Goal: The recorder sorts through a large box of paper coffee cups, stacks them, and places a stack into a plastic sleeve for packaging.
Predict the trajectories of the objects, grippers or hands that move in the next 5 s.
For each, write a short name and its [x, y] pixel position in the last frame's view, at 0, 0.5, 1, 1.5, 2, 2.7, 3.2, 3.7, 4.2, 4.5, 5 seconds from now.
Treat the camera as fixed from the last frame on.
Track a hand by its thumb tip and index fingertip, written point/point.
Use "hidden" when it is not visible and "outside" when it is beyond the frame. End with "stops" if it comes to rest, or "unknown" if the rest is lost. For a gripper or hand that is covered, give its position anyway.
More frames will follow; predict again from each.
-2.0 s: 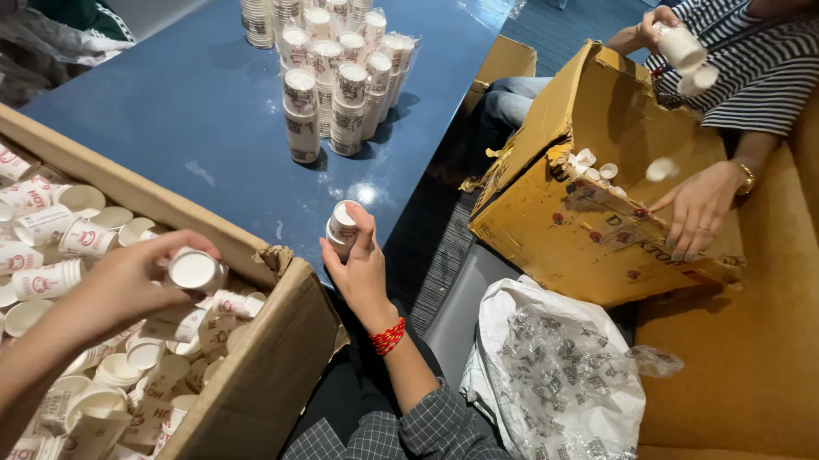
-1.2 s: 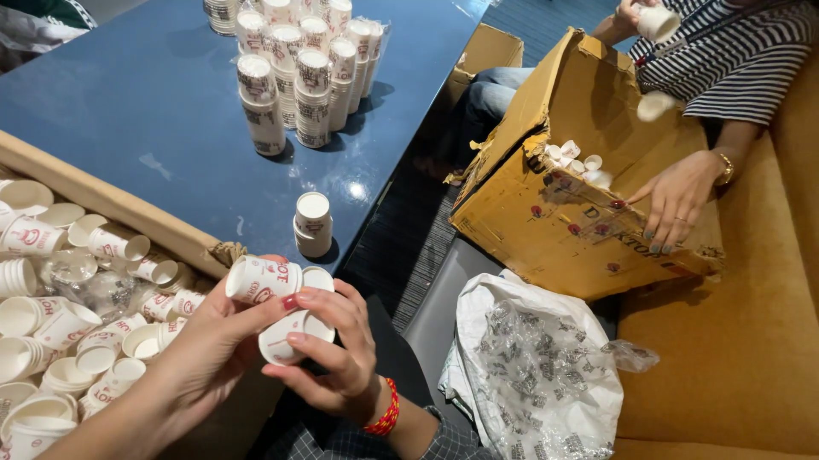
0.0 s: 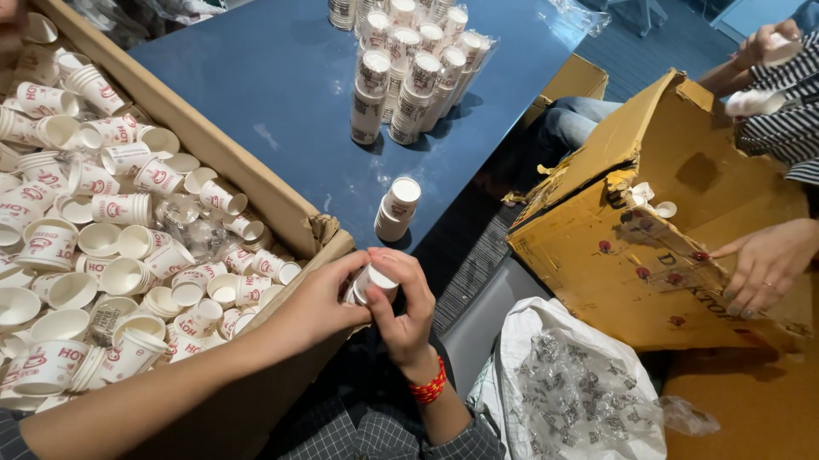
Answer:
tall stack of paper cups: [397, 210] [392, 209] [388, 214] [391, 213] [400, 203] [394, 209] [382, 220] stops
handful of paper cups: hidden hidden hidden hidden hidden hidden [260, 279] [261, 302] [365, 328] [361, 311] [406, 300]
left hand: [378, 310]/[381, 269] [389, 315]/[392, 285] [387, 299]/[386, 261] [386, 294]/[373, 238] [280, 161]/[275, 152] [256, 305]/[283, 275] [239, 287]/[261, 270] [257, 310]/[308, 260] [359, 339]/[391, 303] [350, 313]/[371, 291] [346, 297]/[350, 299]
right hand: [362, 295]/[374, 260] [391, 190]/[410, 168] [395, 292]/[406, 246] [403, 190]/[408, 168] [371, 215]/[433, 176] [362, 223]/[418, 189] [389, 246]/[460, 205] [296, 384]/[384, 294] [317, 355]/[377, 306] [316, 340]/[376, 285] [464, 282]/[462, 248]

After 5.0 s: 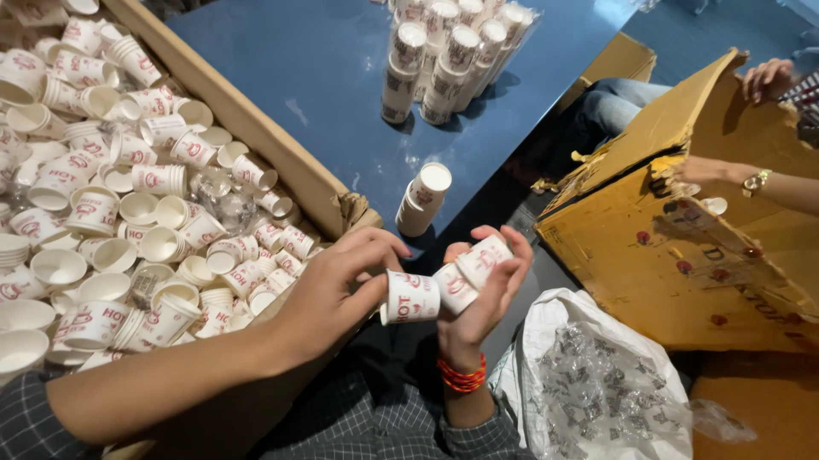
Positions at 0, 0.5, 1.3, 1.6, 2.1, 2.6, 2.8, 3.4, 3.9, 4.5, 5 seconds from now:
tall stack of paper cups: [422, 199] [422, 199] [422, 199] [422, 199] [432, 179] [431, 183] [426, 187] [419, 196] [419, 196] [423, 182] [429, 192]
handful of paper cups: [445, 284] [425, 300] [396, 281] [457, 179] hidden hidden hidden hidden hidden hidden hidden
small bunch of paper cups: hidden hidden hidden hidden hidden hidden hidden [405, 276] [457, 168] hidden hidden
left hand: [384, 276]/[388, 278] [402, 302]/[404, 283] [390, 275]/[384, 255] [405, 303]/[405, 299] [368, 221]/[379, 219] [292, 263]/[300, 215] [292, 269]/[309, 244] [384, 263]/[403, 266] [401, 307]/[399, 303] [319, 166]/[329, 160] [371, 263]/[376, 253]
right hand: [508, 269]/[506, 233] [472, 259]/[443, 244] [357, 306]/[417, 269] [430, 188]/[484, 160] [399, 192]/[465, 154] [398, 207]/[460, 175] [395, 217]/[457, 184] [354, 326]/[403, 286] [422, 169]/[468, 136] [390, 211]/[433, 180] [491, 316]/[504, 295]

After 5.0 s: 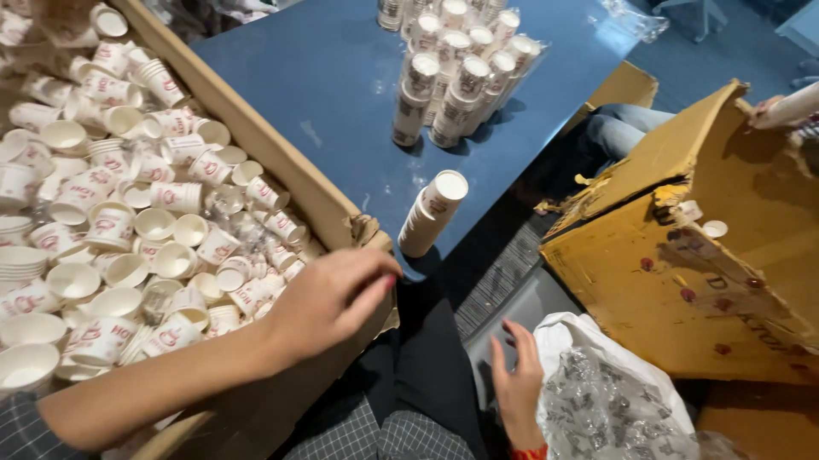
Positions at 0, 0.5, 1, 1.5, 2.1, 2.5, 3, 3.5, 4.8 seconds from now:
clear printed plastic sleeve: hidden [697, 431] [524, 412] [598, 454] [498, 317] [452, 416] [469, 401] [485, 390] [554, 428]
left hand: [387, 284]/[392, 275] [403, 352]/[422, 343] [507, 423]/[509, 417] outside [445, 323]/[440, 303] [455, 356]/[466, 353] [458, 336]/[458, 334] [452, 319]/[447, 326] [480, 405]/[491, 397]
right hand: [496, 339]/[509, 319] [674, 420]/[680, 423] [554, 429]/[565, 414] [518, 454]/[526, 433] [567, 320]/[545, 312] [555, 332]/[506, 311] [471, 330]/[452, 323] [490, 324]/[475, 311] [482, 389]/[479, 376]

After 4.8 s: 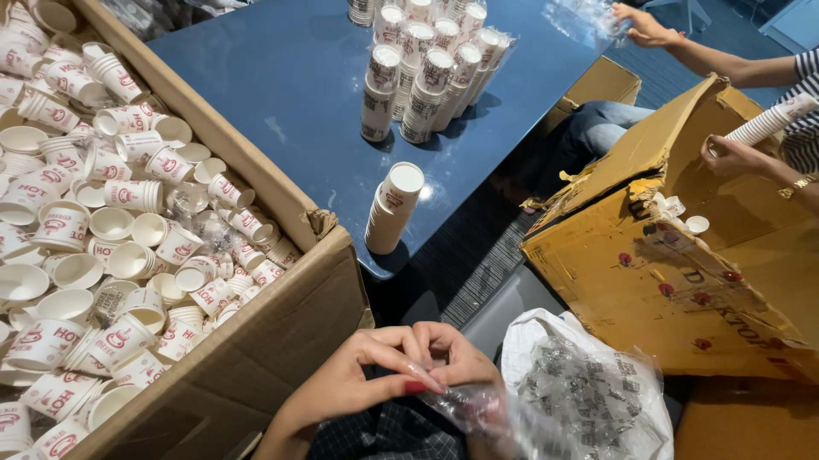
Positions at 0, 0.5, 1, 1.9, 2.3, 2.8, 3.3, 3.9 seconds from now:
tall stack of paper cups: [393, 208] [393, 208] [393, 208] [393, 208] [393, 208] [393, 208] [393, 208] [410, 190]
clear printed plastic sleeve: [499, 415] [432, 314] [442, 322] [442, 307] [474, 308] [514, 265] [453, 118] [423, 158]
left hand: [420, 393]/[432, 385] [368, 301]/[375, 299] [393, 317]/[384, 323] [365, 313]/[376, 308] [398, 327]/[408, 306] [391, 268]/[397, 269] [372, 162]/[373, 167] [381, 207]/[376, 174]
right hand: [431, 378]/[432, 365] [473, 318]/[442, 293] [484, 319]/[485, 312] [500, 313]/[507, 308] [498, 279]/[454, 260] [436, 271]/[434, 258] [435, 163]/[432, 166] [428, 188]/[422, 189]

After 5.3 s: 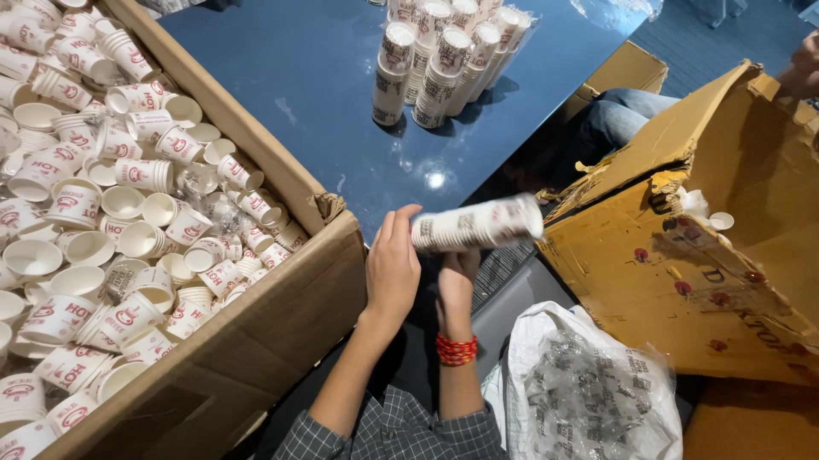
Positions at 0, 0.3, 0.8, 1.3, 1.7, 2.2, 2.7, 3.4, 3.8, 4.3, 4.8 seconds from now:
tall stack of paper cups: [473, 225] [461, 341] [442, 369] [420, 299] [417, 291] [413, 284] [392, 276] [388, 275] [389, 359] [391, 360] [383, 380]
clear printed plastic sleeve: [479, 224] [463, 344] [446, 373] [420, 303] [418, 295] [417, 287] [403, 275] [398, 275] [398, 364] [401, 363] [393, 384]
white paper cup with red print: hidden hidden hidden hidden hidden hidden [489, 245] [68, 252] stops
left hand: [408, 236]/[415, 208] [435, 263]/[442, 232] [416, 266]/[429, 238] [443, 317]/[434, 244] [438, 310]/[426, 241] [422, 305]/[417, 234] [406, 295]/[404, 239] [418, 297]/[399, 221] [395, 272]/[396, 282] [396, 266]/[394, 270] [406, 295]/[399, 276]
right hand: [451, 236]/[454, 224] [479, 242]/[463, 263] [476, 271]/[463, 280] [468, 277]/[475, 279] [433, 289]/[450, 275] [435, 277]/[436, 261] [499, 256]/[495, 253] [420, 282]/[426, 270] [438, 283]/[433, 287] [424, 282]/[418, 275] [417, 310]/[417, 304]

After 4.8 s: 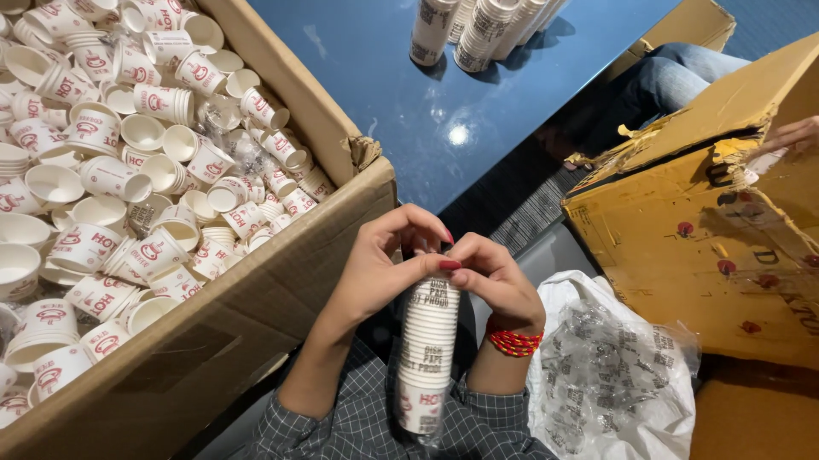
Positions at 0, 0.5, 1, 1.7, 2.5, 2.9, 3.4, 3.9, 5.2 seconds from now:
tall stack of paper cups: [429, 348] [507, 346] [500, 343] [435, 259] [445, 247] [446, 275] [470, 321] [469, 206] [457, 46]
clear printed plastic sleeve: [429, 350] [504, 346] [499, 341] [439, 256] [445, 247] [447, 269] [470, 321] [472, 201] [457, 43]
white paper cup with red print: hidden hidden hidden hidden [370, 128] [218, 156] stops
left hand: [450, 260]/[444, 240] [448, 272]/[443, 272] [450, 247]/[441, 248] [456, 277]/[452, 226] [448, 276]/[440, 208] [465, 288]/[446, 245] [456, 258]/[456, 261] [420, 228]/[443, 222] unknown
right hand: [456, 277]/[455, 271] [500, 246]/[497, 250] [491, 239]/[486, 240] [492, 250]/[483, 244] [430, 247]/[502, 180] [472, 299]/[460, 265] [488, 224]/[478, 234] [453, 231]/[480, 189] [433, 102]/[481, 62]

